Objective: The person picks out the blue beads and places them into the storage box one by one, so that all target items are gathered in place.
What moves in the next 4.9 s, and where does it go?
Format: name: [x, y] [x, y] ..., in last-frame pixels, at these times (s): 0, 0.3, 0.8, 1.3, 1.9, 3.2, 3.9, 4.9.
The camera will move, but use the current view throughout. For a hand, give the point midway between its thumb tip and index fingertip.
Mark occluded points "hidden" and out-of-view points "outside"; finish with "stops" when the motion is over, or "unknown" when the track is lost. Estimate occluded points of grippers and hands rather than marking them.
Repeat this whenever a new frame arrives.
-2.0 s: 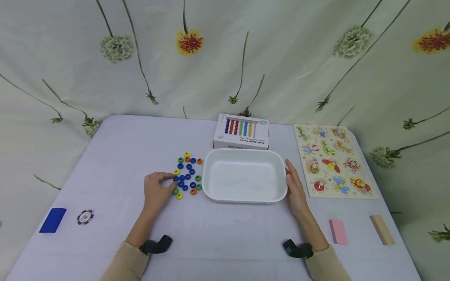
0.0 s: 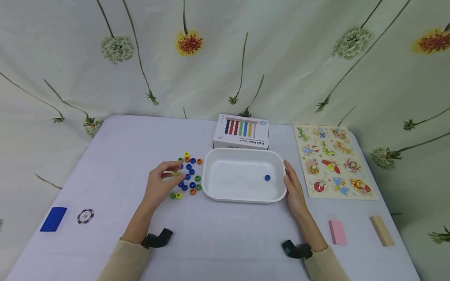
blue bead: [181, 184] [181, 184] [181, 184] [197, 166] [262, 164] [268, 172] stops
blue bead: [184, 187] [184, 187] [184, 187] [184, 187] [184, 187] [184, 187] [186, 186] [255, 159]
left hand: [176, 169] [171, 179] [173, 183] [191, 167] [255, 164] [192, 169] [180, 184] [246, 159]

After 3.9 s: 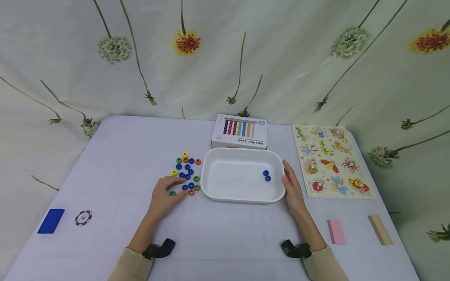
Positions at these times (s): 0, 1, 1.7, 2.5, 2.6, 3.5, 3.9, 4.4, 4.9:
blue bead: [185, 187] [253, 159] [261, 171] stops
blue bead: [191, 186] [191, 186] [191, 186] [191, 186] [191, 186] [209, 165] [256, 162] [257, 171] [257, 175]
left hand: [178, 185] [245, 159] [252, 170] [180, 179] [181, 181] [202, 166] [248, 163] [248, 172] [247, 172]

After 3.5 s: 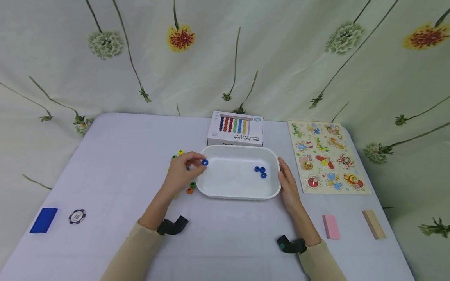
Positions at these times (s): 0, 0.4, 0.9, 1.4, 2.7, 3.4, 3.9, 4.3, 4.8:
blue bead: [205, 162] [252, 159] [253, 168] [253, 173] stops
blue bead: [178, 172] [178, 172] [178, 172] [178, 172] [177, 172] [196, 153] [248, 156] [252, 165] [253, 167]
left hand: [198, 164] [244, 160] [244, 169] [243, 169] [170, 171] [189, 155] [240, 156] [244, 166] [242, 165]

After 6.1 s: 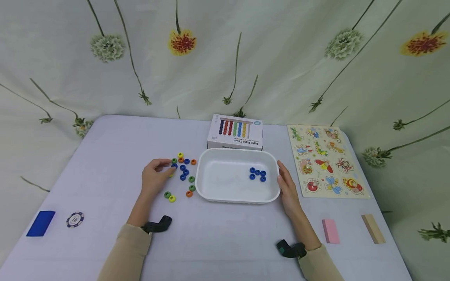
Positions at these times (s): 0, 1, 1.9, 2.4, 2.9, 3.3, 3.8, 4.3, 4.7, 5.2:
blue bead: [174, 166] [186, 154] [248, 169] [251, 172] stops
blue bead: [183, 177] [183, 177] [183, 177] [183, 177] [183, 177] [183, 177] [183, 177] [200, 159] [242, 162] [247, 175]
left hand: [164, 164] [180, 153] [240, 170] [238, 174] [180, 162] [172, 172] [175, 176] [192, 160] [234, 163] [239, 176]

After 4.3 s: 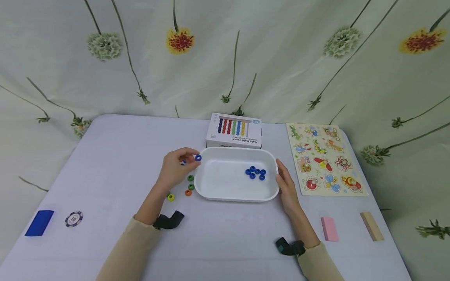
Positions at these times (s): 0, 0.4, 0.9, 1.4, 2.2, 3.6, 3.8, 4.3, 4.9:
blue bead: [198, 158] [241, 161] [245, 174] stops
blue bead: [181, 166] [181, 166] [181, 166] [181, 166] [181, 166] [211, 153] [232, 156] [244, 165] [245, 170]
left hand: [191, 159] [233, 162] [238, 175] [238, 172] [169, 163] [203, 154] [224, 157] [235, 166] [234, 169]

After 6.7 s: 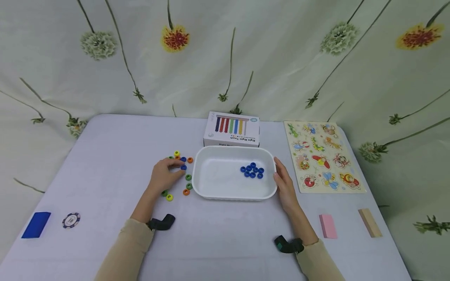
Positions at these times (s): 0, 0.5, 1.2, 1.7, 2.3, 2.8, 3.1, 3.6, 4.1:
blue bead: [184, 167] [221, 153] [238, 170] stops
blue bead: [184, 159] [184, 159] [184, 159] [184, 159] [184, 159] [183, 159] [182, 159] [199, 149] [236, 162]
left hand: [176, 166] [213, 154] [228, 170] [227, 166] [172, 152] [176, 158] [175, 158] [193, 150] [229, 163]

